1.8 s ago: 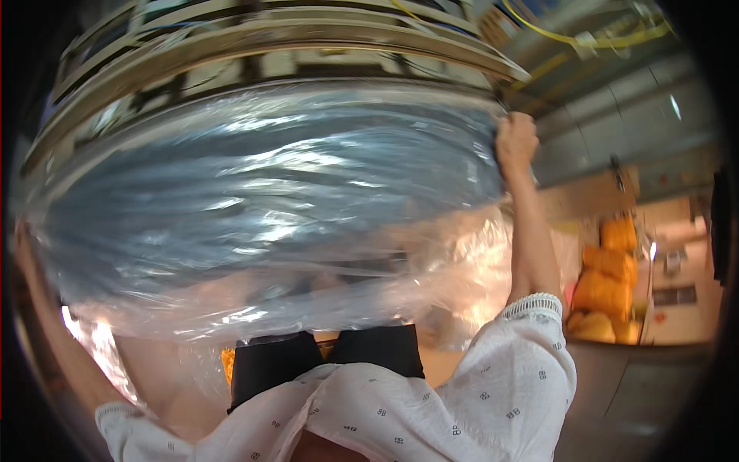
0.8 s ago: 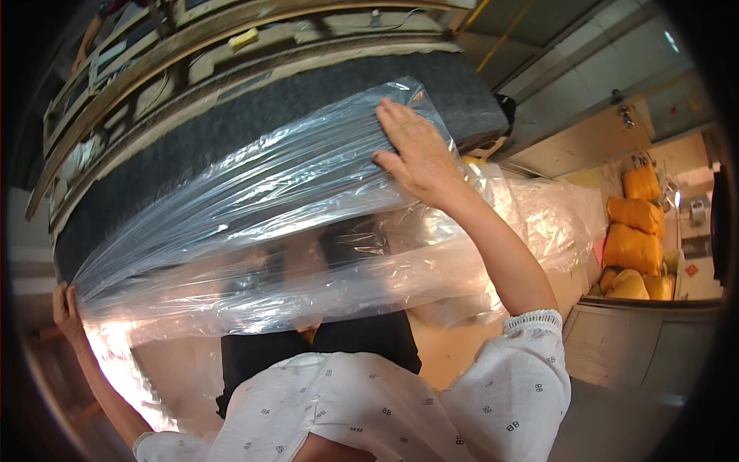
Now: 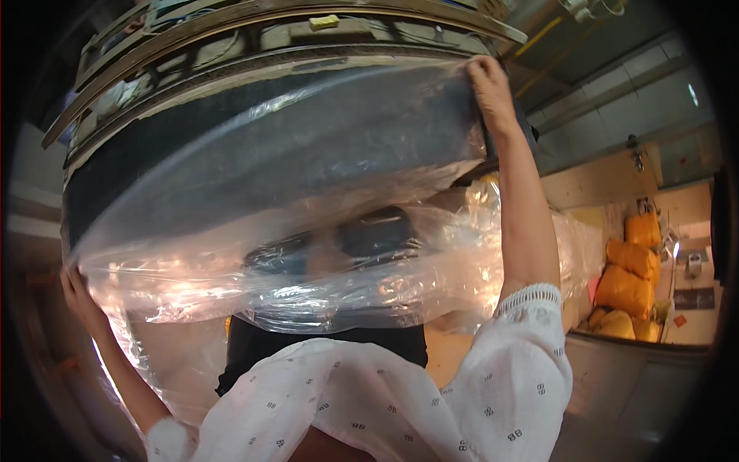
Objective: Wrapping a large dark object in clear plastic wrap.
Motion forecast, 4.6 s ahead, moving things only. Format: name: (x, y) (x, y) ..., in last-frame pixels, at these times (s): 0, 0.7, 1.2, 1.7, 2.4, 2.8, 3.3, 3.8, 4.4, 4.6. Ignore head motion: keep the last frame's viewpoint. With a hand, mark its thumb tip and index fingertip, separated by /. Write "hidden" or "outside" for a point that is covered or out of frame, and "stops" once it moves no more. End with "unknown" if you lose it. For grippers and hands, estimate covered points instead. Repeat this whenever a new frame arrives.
clear plastic sheet: (294, 208) (273, 185) (269, 181) (287, 196) (236, 230) (234, 198) (187, 242) (216, 210) (269, 258) (293, 249)
left hand: (69, 271)/(71, 261) (84, 135)/(85, 140) (79, 146)/(77, 152) (68, 187)/(73, 181) (242, 121)/(227, 91) (173, 324)/(152, 325) (142, 313)/(139, 307) (229, 351)/(216, 328) (298, 369)/(284, 347) (299, 339)/(293, 321)
right hand: (466, 64)/(463, 64) (446, 49)/(455, 50) (459, 48)/(471, 56) (452, 90)/(457, 91) (340, 172)/(322, 136) (362, 124)/(354, 97) (249, 308)/(243, 291) (592, 48)/(572, 36) (302, 320)/(288, 303) (315, 328)/(296, 318)

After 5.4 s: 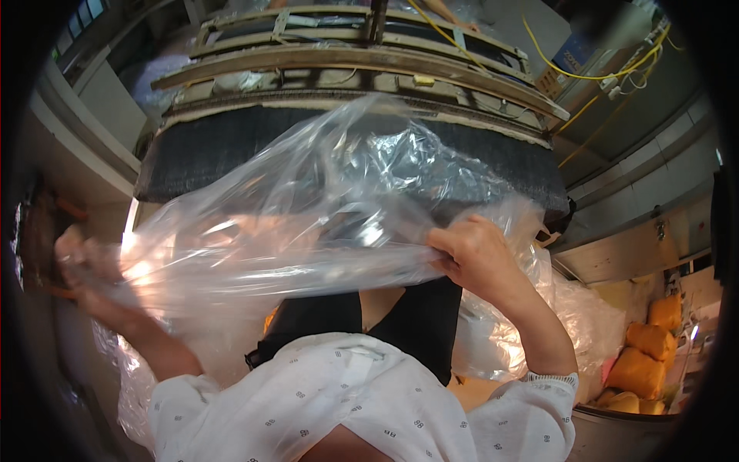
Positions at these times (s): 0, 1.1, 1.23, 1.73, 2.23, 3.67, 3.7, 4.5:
clear plastic sheet: (323, 214) (445, 231) (435, 252) (357, 225) (323, 220) (284, 197) (279, 200) (379, 241)
left hand: (71, 258)/(76, 240) (129, 165)/(126, 162) (116, 168)/(114, 167) (178, 122)/(178, 128) (156, 115)/(158, 115) (155, 119)/(157, 119) (154, 122)/(155, 123) (140, 123)/(137, 124)
right hand: (434, 263)/(444, 257) (560, 193)/(567, 176) (544, 191)/(548, 184) (571, 187)/(575, 175) (302, 309)/(278, 300) (297, 255)/(296, 251) (310, 247)/(309, 250) (628, 292)/(627, 280)

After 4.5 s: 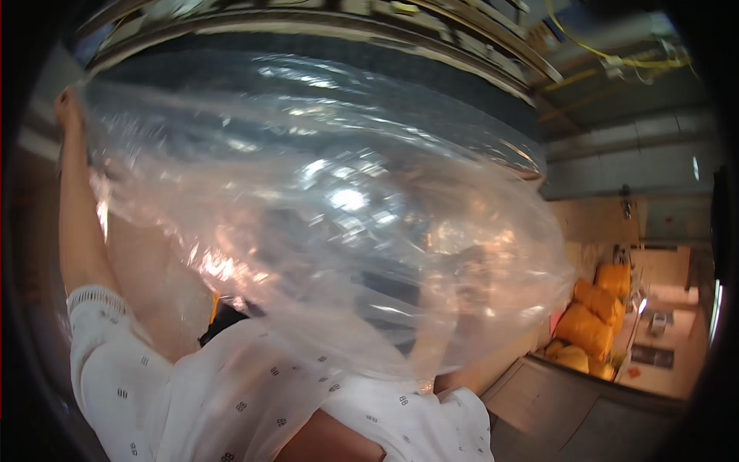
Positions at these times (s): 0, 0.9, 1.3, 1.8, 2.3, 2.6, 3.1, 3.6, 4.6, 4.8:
clear plastic sheet: (335, 202) (345, 182) (348, 184) (353, 196) (376, 191) (307, 150) (277, 132) (273, 135) (384, 169) (429, 186)
left hand: (74, 85)/(72, 86) (59, 116)/(56, 117) (56, 117)/(52, 119) (27, 185)/(26, 176) (46, 193)/(43, 179) (78, 92)/(82, 93) (106, 56)/(107, 58) (96, 67)/(91, 74) (169, 28)/(170, 12) (459, 109)/(459, 84)
right hand: (600, 273)/(600, 261) (524, 161)/(536, 159) (528, 147)/(525, 151) (512, 155)/(514, 162) (522, 133)/(521, 132) (552, 109)/(553, 105) (532, 93)/(532, 94) (534, 91)/(539, 99) (518, 135)/(519, 143) (528, 148)/(531, 152)

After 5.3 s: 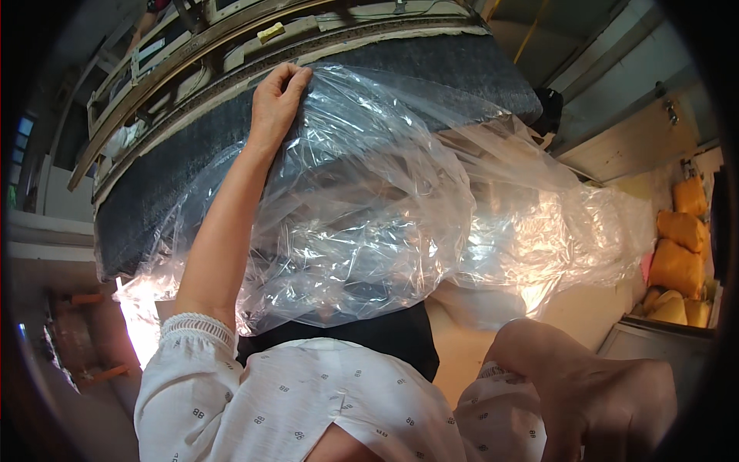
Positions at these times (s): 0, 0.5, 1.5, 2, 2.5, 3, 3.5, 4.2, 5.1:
clear plastic sheet: (346, 208) (359, 211) (364, 210) (342, 228) (382, 260) (386, 187) (276, 217) (235, 235) (167, 304)
left hand: (307, 73)/(305, 80) (301, 68)/(301, 76) (306, 73)/(308, 77) (256, 133)/(260, 133) (96, 262)/(86, 252) (102, 245)/(105, 242) (107, 215)/(108, 211) (104, 197)/(104, 196) (106, 197)/(106, 192)

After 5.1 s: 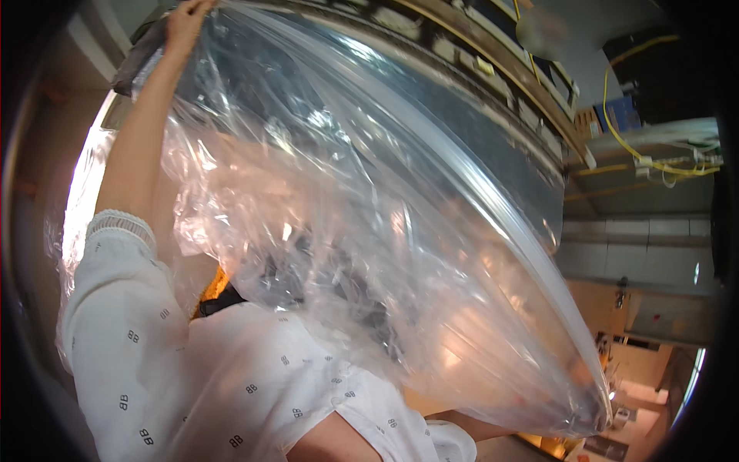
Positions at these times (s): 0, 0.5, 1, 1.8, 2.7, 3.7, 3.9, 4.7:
clear plastic sheet: (364, 208) (453, 250) (384, 206) (392, 202) (379, 215) (369, 166) (371, 164) (325, 139)
left hand: (207, 3)/outside (266, 4)/outside (127, 40)/(125, 38) (103, 55)/(105, 46) (68, 136)/(68, 130) (157, 0)/(154, 0) outside outside
right hand: (607, 398)/(610, 409) (648, 329)/(661, 326) (539, 221)/(556, 218) (542, 190)/(544, 191) (533, 179)/(541, 174) (555, 163)/(554, 164) (557, 163)/(558, 169) (564, 171)/(560, 178)

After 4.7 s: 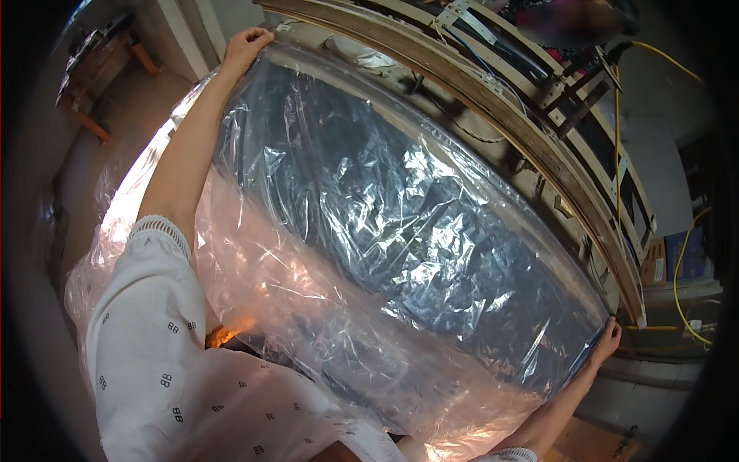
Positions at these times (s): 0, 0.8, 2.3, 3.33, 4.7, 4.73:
clear plastic sheet: (375, 248) (411, 268) (445, 407) (382, 314) (409, 372) (417, 372)
left hand: (271, 35)/(270, 35) (228, 27)/(234, 33) (219, 51)/(217, 51) (260, 72)/(257, 73) (286, 57)/(284, 53) (278, 58)/(278, 54)
right hand: (615, 317)/(609, 322) (624, 325)/(619, 324) (556, 459)/(556, 458) (598, 364)/(593, 363) outside outside

